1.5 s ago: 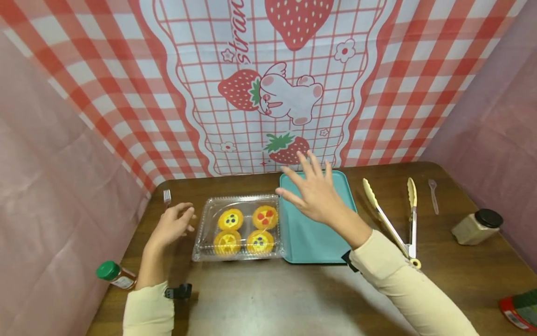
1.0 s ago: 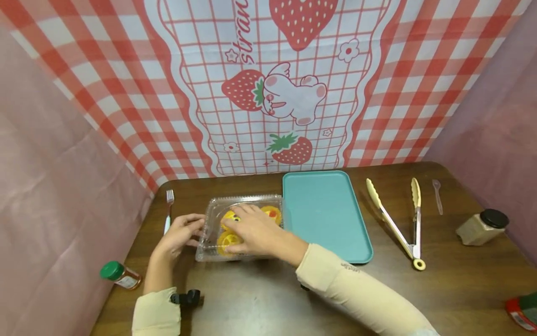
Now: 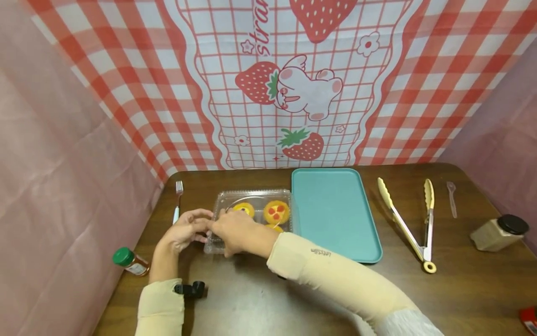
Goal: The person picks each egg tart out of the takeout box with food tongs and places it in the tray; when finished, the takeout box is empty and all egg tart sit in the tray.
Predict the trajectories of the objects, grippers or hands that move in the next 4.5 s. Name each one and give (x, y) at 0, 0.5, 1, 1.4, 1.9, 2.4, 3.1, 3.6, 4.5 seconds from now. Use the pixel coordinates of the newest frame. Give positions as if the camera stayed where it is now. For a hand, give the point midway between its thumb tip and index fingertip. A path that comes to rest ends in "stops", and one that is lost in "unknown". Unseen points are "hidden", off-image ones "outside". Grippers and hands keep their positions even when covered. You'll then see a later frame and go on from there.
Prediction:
right hand: (215, 240) (221, 245) (210, 240) (206, 237) (212, 241) (209, 236) (217, 237) (241, 230) (243, 213)

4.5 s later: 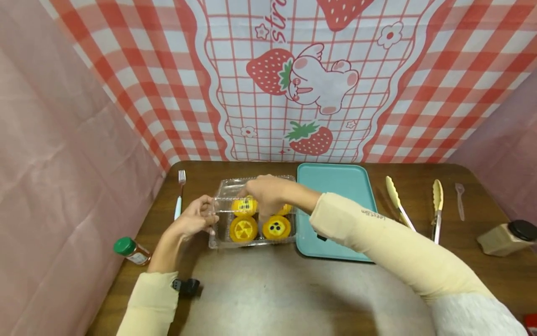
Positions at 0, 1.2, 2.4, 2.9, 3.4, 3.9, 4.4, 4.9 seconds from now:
clear plastic hinged takeout box: (253, 213) (257, 199) (259, 215) stops
metal food tongs with cream tips: (421, 220) (421, 220) (421, 220) (421, 220) (421, 220) (421, 220) (433, 222) (439, 215)
left hand: (218, 213) (218, 213) (218, 223) stops
right hand: (250, 208) (258, 133) (274, 178) (297, 168) (386, 173) (437, 206) (425, 220) (434, 209)

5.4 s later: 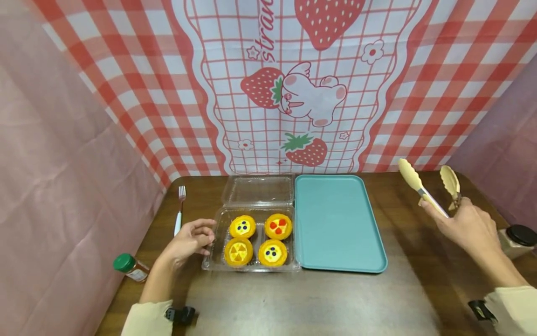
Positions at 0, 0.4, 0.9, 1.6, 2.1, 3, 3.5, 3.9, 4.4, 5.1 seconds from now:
metal food tongs with cream tips: (443, 200) (442, 187) (400, 174) (332, 177) (295, 197) (266, 213) (259, 218) (258, 217) (257, 218) (261, 207)
egg tart with yellow fruit pieces: (238, 252) (238, 252) (238, 252) (238, 252) (238, 252) (238, 252) (238, 252) (238, 252) (239, 251) (232, 235)
right hand: (439, 210) (439, 196) (402, 186) (340, 184) (299, 199) (268, 217) (265, 224) (264, 224) (264, 226) (262, 212)

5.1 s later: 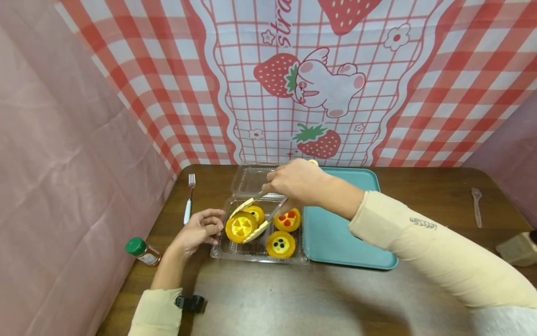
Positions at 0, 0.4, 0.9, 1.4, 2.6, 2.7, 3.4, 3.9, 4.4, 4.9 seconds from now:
metal food tongs with cream tips: (272, 201) (292, 189) (345, 181) (365, 170) (354, 175) (353, 175) (358, 174) (368, 165) (344, 170) (311, 181)
egg tart with yellow fruit pieces: (241, 227) (259, 207) (306, 192) (328, 179) (325, 184) stops
right hand: (272, 205) (295, 191) (346, 184) (367, 172) (352, 177) (352, 177) (358, 176) (370, 166) (350, 169) (318, 180)

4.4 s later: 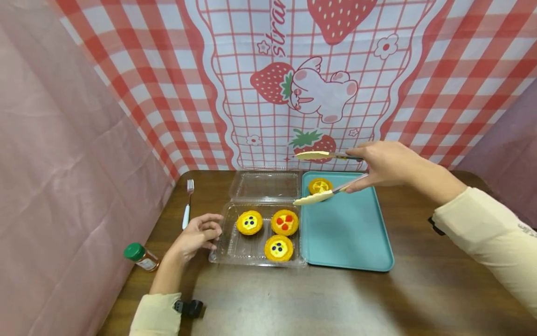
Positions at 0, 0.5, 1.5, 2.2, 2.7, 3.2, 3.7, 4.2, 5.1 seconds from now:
metal food tongs with cream tips: (338, 173) (307, 184) (281, 210) (277, 214) (276, 212) (276, 205) (289, 198) (334, 182) (388, 173)
egg tart with three blueberries: (249, 222) (249, 222) (249, 222) (249, 222) (249, 224) (248, 216) (259, 206) (300, 187) (354, 174)
right hand: (345, 172) (313, 183) (284, 213) (282, 216) (281, 213) (281, 206) (295, 199) (339, 184) (397, 182)

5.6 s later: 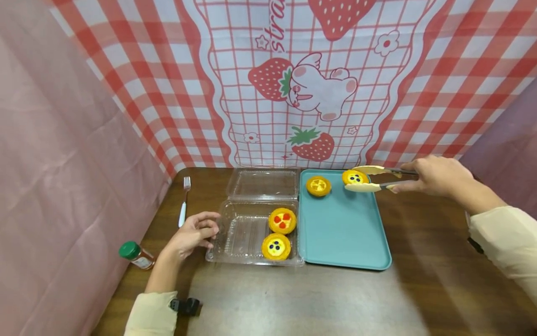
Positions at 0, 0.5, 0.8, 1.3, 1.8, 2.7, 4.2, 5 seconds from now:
metal food tongs with cream tips: (388, 178) (382, 184) (381, 185) (388, 183) (395, 182) (338, 181) (294, 216) (293, 218)
egg tart with three blueberries: (276, 247) (276, 247) (276, 247) (276, 247) (276, 247) (276, 247) (276, 247) (266, 243)
right hand: (395, 186) (389, 189) (388, 191) (393, 186) (399, 184) (344, 183) (300, 218) (297, 220)

